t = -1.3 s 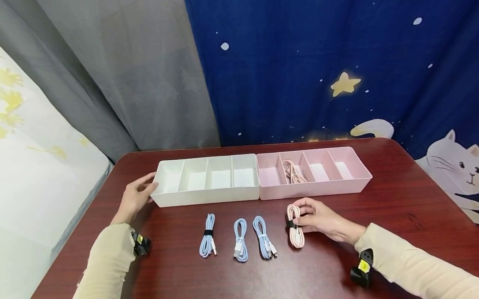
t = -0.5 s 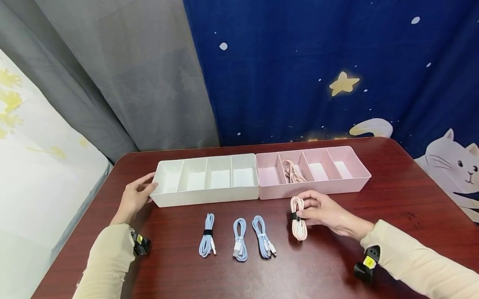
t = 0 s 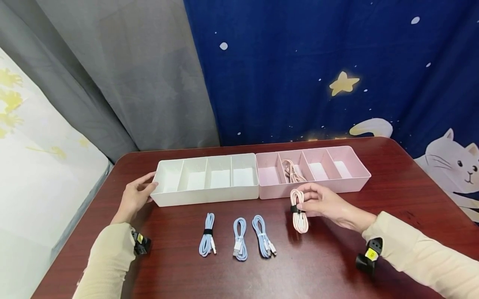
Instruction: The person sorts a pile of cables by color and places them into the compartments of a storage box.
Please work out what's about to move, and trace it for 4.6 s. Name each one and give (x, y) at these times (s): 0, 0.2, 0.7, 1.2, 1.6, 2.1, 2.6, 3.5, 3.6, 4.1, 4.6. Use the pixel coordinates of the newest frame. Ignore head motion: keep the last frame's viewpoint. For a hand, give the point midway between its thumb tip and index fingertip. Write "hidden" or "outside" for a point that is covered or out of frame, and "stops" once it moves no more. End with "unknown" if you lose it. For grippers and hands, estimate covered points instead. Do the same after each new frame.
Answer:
coiled pink cable with black strap: (298, 210) (298, 209) (298, 202) (296, 192) (298, 191) (296, 185) (292, 181) (287, 173) (287, 171) (285, 166) (278, 162)
right hand: (293, 201) (292, 200) (293, 192) (292, 183) (293, 182) (291, 177) (288, 173) (282, 164) (283, 163) (281, 157) (272, 154)

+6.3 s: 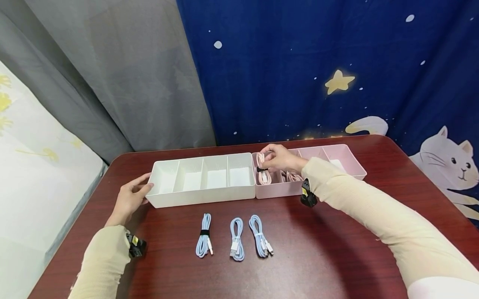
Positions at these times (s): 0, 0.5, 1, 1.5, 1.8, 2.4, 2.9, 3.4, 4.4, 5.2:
right hand: (256, 161) (255, 161) (255, 162) (254, 165) (254, 165) (254, 166) (255, 164) (256, 162) (257, 180) (259, 203)

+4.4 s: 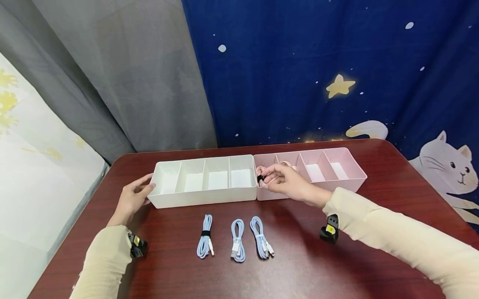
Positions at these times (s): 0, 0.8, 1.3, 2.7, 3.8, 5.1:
right hand: (260, 181) (262, 204) (262, 219) (256, 228) stops

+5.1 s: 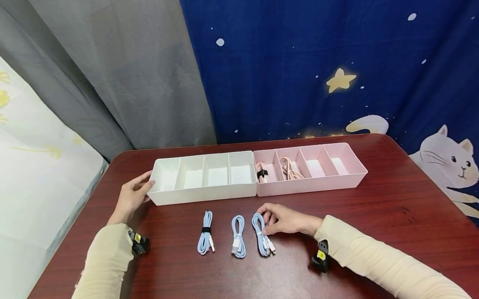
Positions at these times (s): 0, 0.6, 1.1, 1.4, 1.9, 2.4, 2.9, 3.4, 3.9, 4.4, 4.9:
coiled light blue cable: (262, 234) (265, 235) (266, 235) (266, 235) (267, 232) (268, 232) (270, 231) (272, 226) (272, 219) (270, 210) (267, 203)
right hand: (256, 227) (258, 226) (261, 226) (261, 226) (262, 223) (263, 221) (264, 220) (266, 215) (266, 208) (264, 199) (262, 192)

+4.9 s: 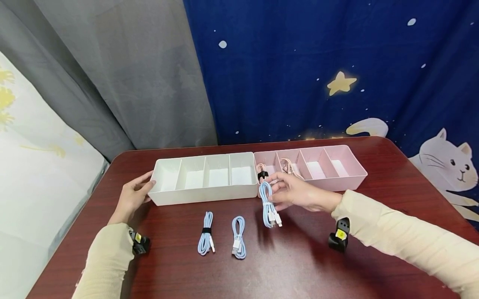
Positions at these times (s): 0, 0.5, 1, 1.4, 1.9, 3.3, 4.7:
coiled light blue cable: (268, 204) (262, 197) (258, 190) (256, 184) (253, 179) (251, 161) (242, 165)
right hand: (263, 193) (256, 185) (253, 178) (250, 174) (247, 168) (245, 152) (238, 155)

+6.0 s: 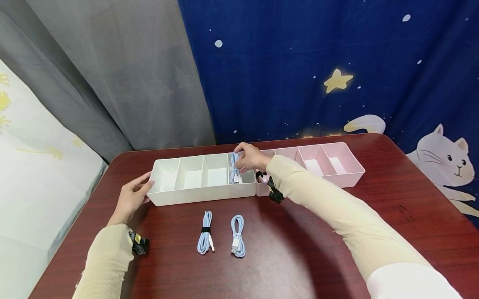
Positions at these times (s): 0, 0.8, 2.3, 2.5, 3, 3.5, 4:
right hand: (230, 160) (229, 163) (231, 160) (232, 160) (234, 162) (231, 169) (229, 182)

